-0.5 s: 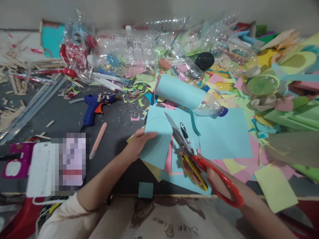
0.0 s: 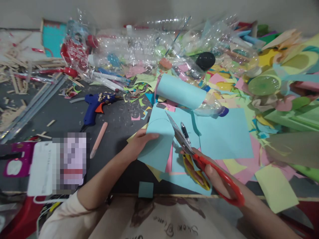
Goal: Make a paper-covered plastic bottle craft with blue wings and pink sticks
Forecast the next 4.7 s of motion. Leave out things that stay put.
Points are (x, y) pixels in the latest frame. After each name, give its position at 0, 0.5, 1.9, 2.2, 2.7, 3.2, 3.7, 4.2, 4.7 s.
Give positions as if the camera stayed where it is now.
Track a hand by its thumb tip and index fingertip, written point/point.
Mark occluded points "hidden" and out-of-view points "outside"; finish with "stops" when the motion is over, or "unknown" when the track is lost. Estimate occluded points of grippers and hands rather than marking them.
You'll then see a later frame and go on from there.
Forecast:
red and yellow scissors: (192, 155) (192, 148) (192, 147) (192, 147) (186, 149) (175, 155) (180, 164) (169, 157) (181, 157)
light blue paper wing piece: (159, 137) (157, 124) (159, 123) (158, 123) (154, 121) (181, 107) (168, 117) (146, 112) (138, 122)
left hand: (160, 135)/(156, 138) (141, 115)/(154, 125) (158, 132)/(154, 135) (156, 129)/(153, 133) (139, 145)/(158, 136) (168, 148)/(154, 111) (169, 143)/(148, 109) (154, 130)/(133, 111) (147, 128)/(150, 136)
right hand: (205, 168)/(191, 173) (209, 158)/(182, 154) (213, 161)/(180, 153) (209, 163)/(181, 152) (203, 154)/(179, 164) (183, 163)/(170, 169) (169, 173)/(171, 164) (160, 171)/(165, 163) (185, 165)/(175, 170)

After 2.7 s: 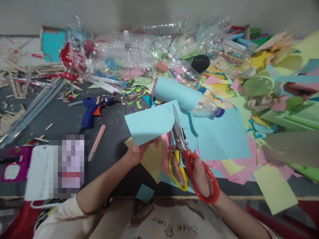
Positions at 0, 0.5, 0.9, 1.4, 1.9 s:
red and yellow scissors: (182, 150) (172, 156) (177, 165) (166, 159) (178, 158)
light blue paper wing piece: (151, 123) (178, 109) (165, 119) (143, 114) (136, 124)
left hand: (135, 147)/(155, 138) (165, 150)/(151, 114) (166, 144)/(145, 111) (151, 132)/(131, 113) (145, 130)/(148, 138)
right hand: (199, 155)/(176, 165) (180, 164)/(168, 170) (167, 174)/(169, 166) (158, 173)/(163, 165) (181, 167)/(172, 172)

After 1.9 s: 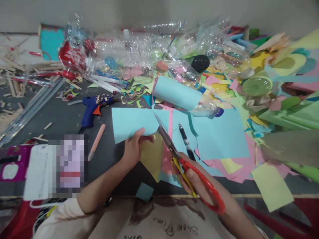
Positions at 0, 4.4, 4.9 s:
light blue paper wing piece: (136, 123) (142, 118) (141, 118)

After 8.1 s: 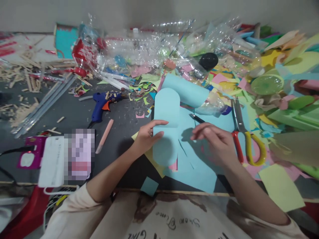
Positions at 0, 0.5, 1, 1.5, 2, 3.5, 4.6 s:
red and yellow scissors: (241, 131) (240, 132) (262, 144) (221, 144) (211, 142) (207, 144) (201, 145)
left hand: (167, 131)/(167, 125) (164, 129)/(164, 123) (162, 127)/(162, 121) (163, 131)/(164, 121) (163, 135)/(169, 125) (163, 138)/(172, 127) (164, 139)/(174, 128)
right hand: (204, 129)/(199, 143) (232, 141)/(244, 130) (248, 156)/(253, 141) (220, 156)/(218, 143) (207, 155)/(206, 140) (205, 154)/(200, 142) (198, 153)/(196, 144)

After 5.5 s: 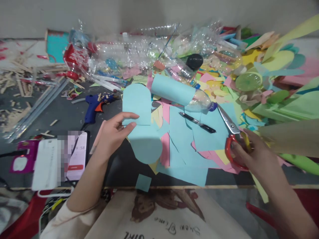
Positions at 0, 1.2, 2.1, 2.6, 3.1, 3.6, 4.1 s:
light blue paper wing piece: (137, 104) (118, 115) stops
large pink paper sheet: (165, 146) (165, 146) (168, 143) (169, 143) (170, 140) (169, 133) (171, 132)
large light blue paper sheet: (185, 149) (185, 149) (181, 136) (184, 138) (188, 141) (188, 145) (191, 151)
left hand: (134, 123)/(135, 118) (140, 146)/(147, 136) (162, 150)/(166, 137) (165, 147)/(167, 136) (180, 148)/(179, 131) (176, 148)/(178, 129) (178, 148)/(180, 127)
right hand: (233, 141)/(238, 129) (175, 156)/(175, 155) (165, 157)/(170, 133) (176, 152)/(175, 134) (183, 153)/(186, 134) (185, 162)/(184, 141) (204, 162)/(198, 143)

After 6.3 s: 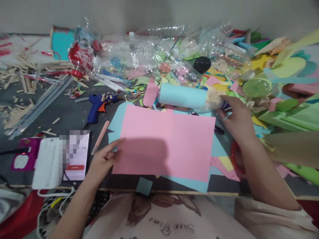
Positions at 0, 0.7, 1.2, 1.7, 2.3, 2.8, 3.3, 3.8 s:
light blue paper wing piece: (119, 116) (119, 116) (119, 116) (125, 115) (161, 121) (162, 123) (161, 123) (159, 124)
large pink paper sheet: (165, 143) (162, 147) (192, 164) stops
black pen: (219, 130) (220, 122) (227, 124) stops
left hand: (125, 151)/(126, 140) (117, 153)/(120, 145) (141, 166)/(148, 157) (129, 136)/(131, 125) (158, 148)/(162, 134) (164, 149)/(168, 135) (168, 149)/(170, 134) (168, 149)/(168, 133)
right hand: (216, 110)/(217, 97) (226, 128)/(224, 121) (187, 155)/(181, 139) (177, 156)/(172, 140) (187, 139)/(188, 124) (186, 135)/(181, 128) (174, 137)/(166, 128) (170, 134)/(162, 127)

